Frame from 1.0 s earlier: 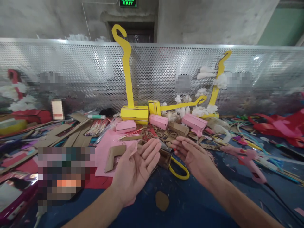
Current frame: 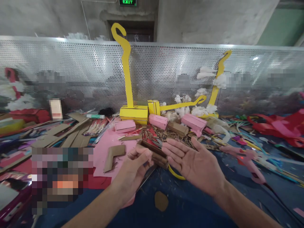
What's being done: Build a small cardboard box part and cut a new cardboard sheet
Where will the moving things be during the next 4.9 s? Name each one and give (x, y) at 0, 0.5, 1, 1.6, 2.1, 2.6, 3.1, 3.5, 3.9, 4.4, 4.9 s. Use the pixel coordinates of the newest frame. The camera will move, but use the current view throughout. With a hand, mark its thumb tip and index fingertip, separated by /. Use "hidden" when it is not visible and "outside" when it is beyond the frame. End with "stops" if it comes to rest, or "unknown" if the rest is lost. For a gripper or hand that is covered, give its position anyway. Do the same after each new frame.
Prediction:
small open brown cardboard box: (155, 154) (155, 154) (155, 154) (155, 154) (155, 154) (155, 154) (154, 154) (153, 154) (159, 154) (161, 156) (157, 158)
left hand: (150, 152)/(146, 158) (153, 154)/(144, 159) (155, 176)/(145, 177) (150, 148)/(145, 146) (151, 149)/(147, 145) (148, 148)/(143, 145) (126, 136)/(132, 146) unknown
right hand: (188, 137)/(169, 140) (191, 136)/(169, 144) (191, 136)/(169, 144) (191, 136)/(169, 144) (185, 138)/(167, 146) (187, 139)/(177, 144) (165, 163)/(165, 149) (171, 152)/(168, 144) (173, 154)/(172, 143) (170, 157)/(171, 157) (172, 157)/(169, 158)

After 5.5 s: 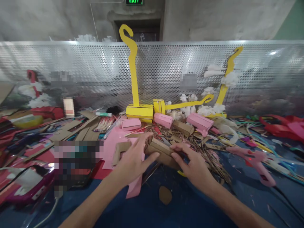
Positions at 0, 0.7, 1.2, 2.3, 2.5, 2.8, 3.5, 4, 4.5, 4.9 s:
small open brown cardboard box: (161, 153) (166, 154) (161, 152) (161, 148) (159, 147) (159, 148) (161, 150) (162, 151) (162, 155) (163, 158)
left hand: (155, 153)/(154, 135) (106, 147)/(101, 133) (162, 156)/(158, 140) (156, 152)/(151, 138) (155, 150)/(149, 138) (154, 151)/(148, 139) (157, 153)/(151, 138) stops

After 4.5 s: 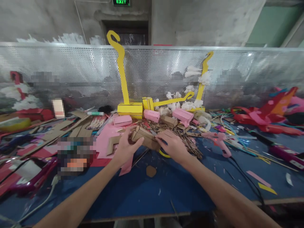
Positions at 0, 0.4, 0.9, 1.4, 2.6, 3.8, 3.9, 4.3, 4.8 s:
small open brown cardboard box: (146, 138) (147, 139) (145, 140) (145, 140) (146, 140) (146, 138) (146, 138) (116, 132) (86, 127)
left hand: (143, 138)/(139, 128) (144, 138)/(139, 127) (145, 141)/(139, 128) (146, 142)/(140, 129) (140, 139)/(138, 125) (146, 145)/(140, 128) (145, 143)/(138, 129) (107, 124)/(117, 123) (72, 127)/(86, 120)
right hand: (157, 139)/(155, 140) (158, 138)/(157, 140) (157, 139)/(156, 140) (156, 140)/(156, 139) (171, 127)/(172, 123) (153, 146)/(155, 148) (151, 149)/(153, 149) (165, 134)/(162, 132) (166, 132)/(163, 131)

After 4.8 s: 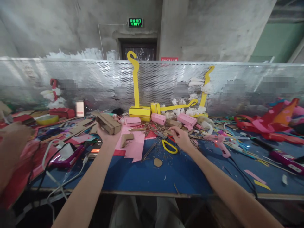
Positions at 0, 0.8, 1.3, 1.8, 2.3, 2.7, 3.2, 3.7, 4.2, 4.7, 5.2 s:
small open brown cardboard box: (108, 123) (123, 126) (136, 131) (152, 136) (135, 129) (125, 127) (116, 122) (118, 123) (136, 129) (145, 136) (145, 137)
L-shaped cardboard piece: (126, 138) (126, 138) (126, 138) (126, 138) (126, 138) (126, 138) (126, 138) (129, 137) (156, 131) (151, 134) (149, 135)
short flat cardboard strip: (137, 129) (137, 128) (162, 129) (160, 137) (163, 142) (158, 149) stops
left hand: (98, 121)/(108, 117) (116, 119)/(127, 122) unknown
right hand: (171, 131)/(168, 131) (138, 130)/(138, 127) (163, 128)/(160, 129) (159, 138)/(160, 141) (163, 133)/(163, 134) (160, 142)/(158, 143) (149, 139)/(148, 136) (129, 137)/(129, 132) (162, 135)/(161, 123) (158, 141)/(153, 130) (157, 141)/(152, 131)

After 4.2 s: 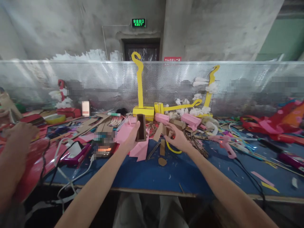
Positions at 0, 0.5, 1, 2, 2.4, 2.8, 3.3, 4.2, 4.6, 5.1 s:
small open brown cardboard box: (141, 127) (149, 134) (150, 135) (151, 136) (150, 137) (150, 138) (150, 138) (152, 136) stops
L-shaped cardboard piece: (161, 130) (156, 133) (154, 133) (155, 132) (157, 131) stops
left hand: (141, 121)/(147, 124) (153, 133)/(153, 124) (156, 137)/(155, 126) (155, 138)/(154, 126) (152, 130)/(157, 130) (153, 139)/(158, 132) (153, 142)/(156, 127) (155, 136)/(156, 129) (154, 134)/(155, 128) (152, 132)/(155, 127)
right hand: (166, 134)/(166, 121) (163, 139)/(158, 128) (162, 139)/(157, 130) (161, 140)/(158, 129) (164, 131)/(160, 132) (162, 133)/(163, 139) (163, 134)/(162, 138) (164, 131)/(161, 133) stops

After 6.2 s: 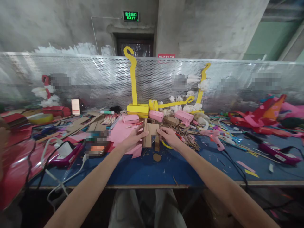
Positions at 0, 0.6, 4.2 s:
small open brown cardboard box: (147, 134) (146, 134) (140, 132)
left hand: (148, 132)/(148, 126) (148, 132)/(148, 125) (135, 127)/(136, 121)

